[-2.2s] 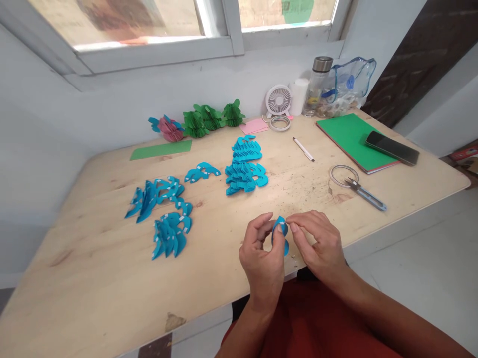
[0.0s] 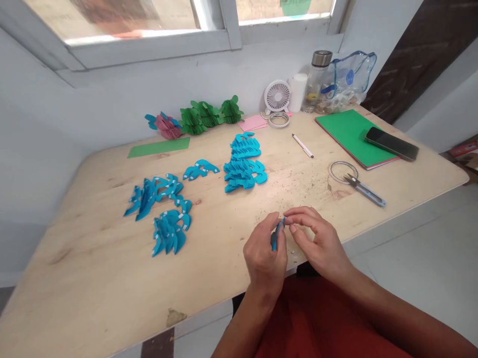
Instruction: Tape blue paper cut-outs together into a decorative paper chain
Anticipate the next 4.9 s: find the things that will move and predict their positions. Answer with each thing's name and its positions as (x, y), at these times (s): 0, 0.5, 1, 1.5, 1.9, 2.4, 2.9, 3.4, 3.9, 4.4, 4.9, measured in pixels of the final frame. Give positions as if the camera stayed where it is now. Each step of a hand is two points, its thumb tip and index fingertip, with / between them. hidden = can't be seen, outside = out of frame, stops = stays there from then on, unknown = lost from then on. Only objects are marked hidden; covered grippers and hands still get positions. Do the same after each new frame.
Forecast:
blue paper cut-out: (278, 232) (274, 229) (280, 235) (285, 237) (286, 232) (294, 229) (292, 228) (296, 228) (296, 227) (292, 229) (286, 219)
left hand: (278, 228)/(280, 216) (275, 225)/(266, 217) (278, 223)/(266, 216) (283, 227)/(273, 215) (284, 223)/(274, 215) (293, 228)/(287, 218) (296, 229)/(292, 237) (301, 229)/(295, 236) (302, 230)/(297, 236) (296, 231)/(292, 236) (290, 223)/(287, 226)
right hand: (292, 227)/(282, 227) (291, 232)/(279, 224) (294, 226)/(286, 220) (291, 223)/(289, 226) (292, 217)/(292, 223) (296, 213)/(296, 221) (345, 187)/(339, 189) (357, 183)/(353, 184) (357, 182)/(355, 186) (358, 182)/(357, 186) (317, 212)/(320, 217)

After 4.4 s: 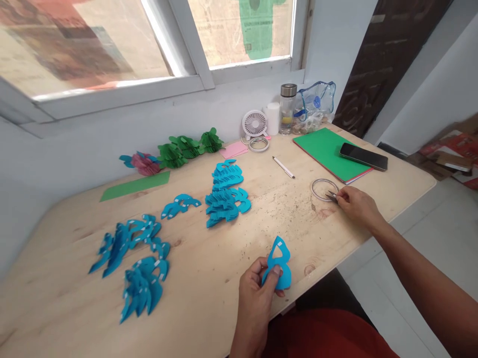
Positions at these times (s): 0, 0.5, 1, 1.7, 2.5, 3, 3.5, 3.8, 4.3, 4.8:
blue paper cut-out: (279, 263) (269, 254) (263, 255) (271, 257) stops
left hand: (282, 265)/(280, 271) (274, 257)/(272, 260) (269, 259)/(268, 261) (273, 263)/(274, 265) (275, 270)/(276, 263) (274, 269)/(278, 259) (274, 269)/(278, 261) (273, 271)/(276, 258) (274, 270)/(276, 261) (271, 268)/(270, 254)
right hand: (340, 198)/(339, 201) (301, 240)/(306, 245) (278, 269)/(280, 275) (281, 266)/(281, 269) (281, 264)/(282, 268) (282, 263)/(282, 268) (282, 263)/(282, 269) (282, 263)/(283, 271) (281, 263)/(282, 270) (280, 267)/(283, 273)

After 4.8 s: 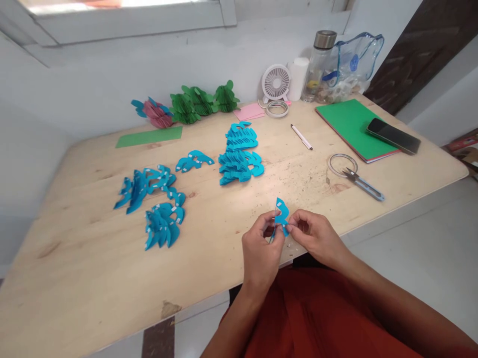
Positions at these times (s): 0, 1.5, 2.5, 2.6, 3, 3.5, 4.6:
blue paper cut-out: (281, 217) (276, 221) (135, 249) (138, 245) (142, 241) stops
blue paper cut-out: hidden hidden hidden hidden (253, 170) (252, 169) (280, 198)
left hand: (281, 226)/(281, 215) (268, 236)/(272, 247) (125, 253)/(116, 251) (118, 254)/(111, 253) (116, 252)/(118, 258) (194, 234)/(203, 248) (287, 203)/(276, 191)
right hand: (289, 227)/(292, 233) (276, 210)/(282, 227) (277, 219)/(276, 221) (277, 218)/(276, 220) (276, 184)/(275, 185) (262, 168)/(263, 171) (286, 214)/(289, 225)

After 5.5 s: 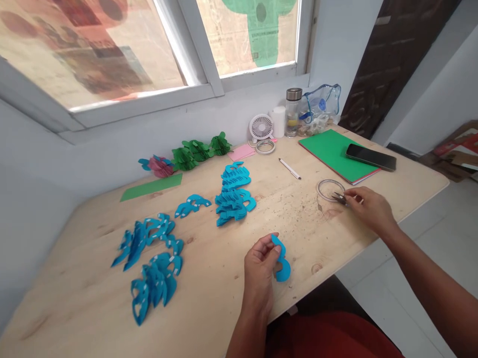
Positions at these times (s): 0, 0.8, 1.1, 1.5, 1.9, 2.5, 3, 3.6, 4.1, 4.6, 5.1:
blue paper cut-out: (281, 259) (280, 259) (280, 260) (280, 259) (279, 261) (276, 265) (281, 268) (282, 273) (281, 274) (286, 279) (290, 251)
left hand: (282, 248)/(277, 238) (280, 249)/(277, 240) (281, 247)/(276, 240) (280, 247)/(276, 240) (282, 247)/(281, 242) (275, 248)/(279, 238) (278, 250)/(281, 237) (274, 250)/(280, 240) (272, 254)/(279, 245) (280, 255)/(286, 250) (285, 259)/(280, 245)
right hand: (346, 198)/(343, 198) (347, 198)/(343, 199) (345, 197)/(345, 200) (349, 197)/(349, 200) (303, 226)/(306, 230) (269, 245)/(274, 249) (272, 244)/(276, 248) (271, 246)/(275, 249) (271, 249)/(275, 250) (275, 248)/(275, 249) (282, 224)/(285, 229)

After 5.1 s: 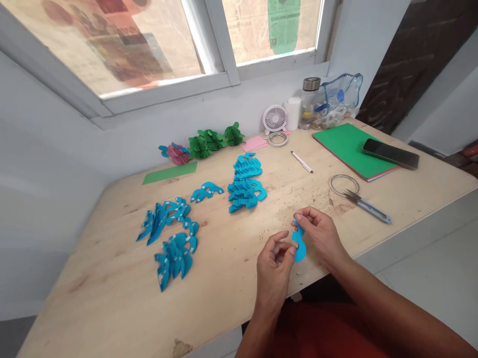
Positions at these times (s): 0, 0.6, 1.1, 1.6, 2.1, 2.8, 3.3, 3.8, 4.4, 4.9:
blue paper cut-out: (299, 241) (279, 228) (283, 229) stops
thin tape roll: (344, 185) (344, 185) (344, 185) (344, 185) (344, 193) (322, 222) (334, 243) (325, 248) (326, 249) (323, 251)
blue-handled thread snips: (369, 208) (369, 208) (362, 204) (382, 195) (398, 192) (356, 204) (369, 227) (347, 234) (338, 240) (335, 240)
left hand: (294, 248)/(289, 234) (275, 233)/(272, 222) (280, 235)/(286, 235) (342, 204)/(345, 204) (347, 210)/(353, 208) (328, 246)/(335, 247) (338, 246)/(342, 245) (325, 247)/(329, 248) (326, 248)/(329, 250) (324, 247)/(325, 247)
right hand: (293, 214)/(295, 220) (336, 203)/(333, 200) (362, 211)/(360, 203) (382, 202)/(376, 196) (381, 196)/(375, 193) (337, 209)/(342, 211) (344, 232)/(348, 238) (355, 234)/(340, 245) (342, 239)/(339, 260) (337, 244)/(337, 259)

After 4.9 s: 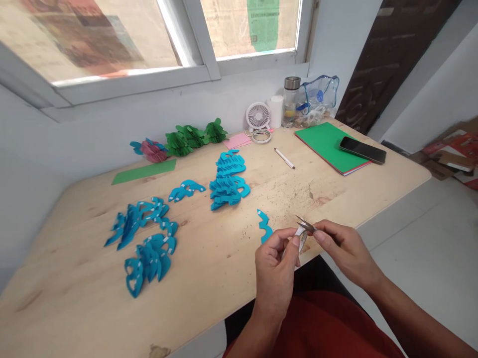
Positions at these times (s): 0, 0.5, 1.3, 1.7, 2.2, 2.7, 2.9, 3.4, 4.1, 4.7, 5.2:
thin tape roll: (300, 240) (299, 244) (297, 248) (297, 248) (295, 248) (293, 246) (294, 247) (292, 244) (289, 242) (290, 239) (299, 209)
blue-handled thread snips: (309, 228) (311, 232) (312, 236) (312, 235) (313, 234) (311, 237) (311, 236) (312, 237) (313, 238) (313, 237) (341, 216)
left hand: (300, 235)/(302, 236) (303, 238)/(302, 238) (303, 238)/(303, 249) (302, 240)/(307, 250) (301, 238)/(304, 246) (299, 235)/(300, 233) (301, 235)/(301, 235) (297, 237)/(300, 233) (294, 234)/(297, 229) (295, 234)/(298, 228) (308, 205)/(307, 191)
right hand: (312, 232)/(313, 246) (310, 236)/(309, 250) (308, 240)/(308, 246) (308, 239)/(305, 243) (308, 241)/(308, 240) (308, 242)/(306, 244) (309, 242)/(306, 245) (309, 243)/(308, 244) (311, 245)/(310, 245) (312, 240)/(313, 244) (339, 220)/(338, 221)

